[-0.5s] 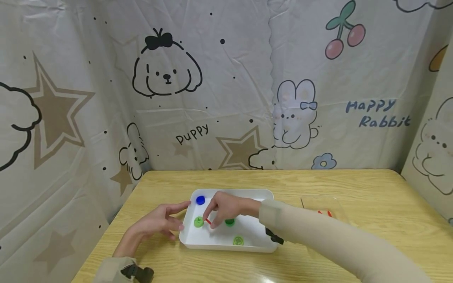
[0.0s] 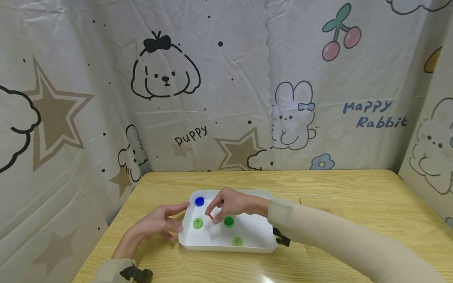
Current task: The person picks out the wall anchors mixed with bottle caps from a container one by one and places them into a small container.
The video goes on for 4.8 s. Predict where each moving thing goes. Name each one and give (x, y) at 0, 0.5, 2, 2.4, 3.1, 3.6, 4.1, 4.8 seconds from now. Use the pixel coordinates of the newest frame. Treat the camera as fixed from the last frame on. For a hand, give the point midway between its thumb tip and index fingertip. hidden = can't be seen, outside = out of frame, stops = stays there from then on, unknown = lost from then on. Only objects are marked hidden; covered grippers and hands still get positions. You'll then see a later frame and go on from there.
red wall anchor: (211, 216) (216, 214) (254, 208) (268, 209) (299, 213) (312, 221) (321, 220) (321, 222)
right hand: (210, 217) (215, 214) (252, 208) (265, 208) (295, 213) (311, 217) (314, 219) (316, 221)

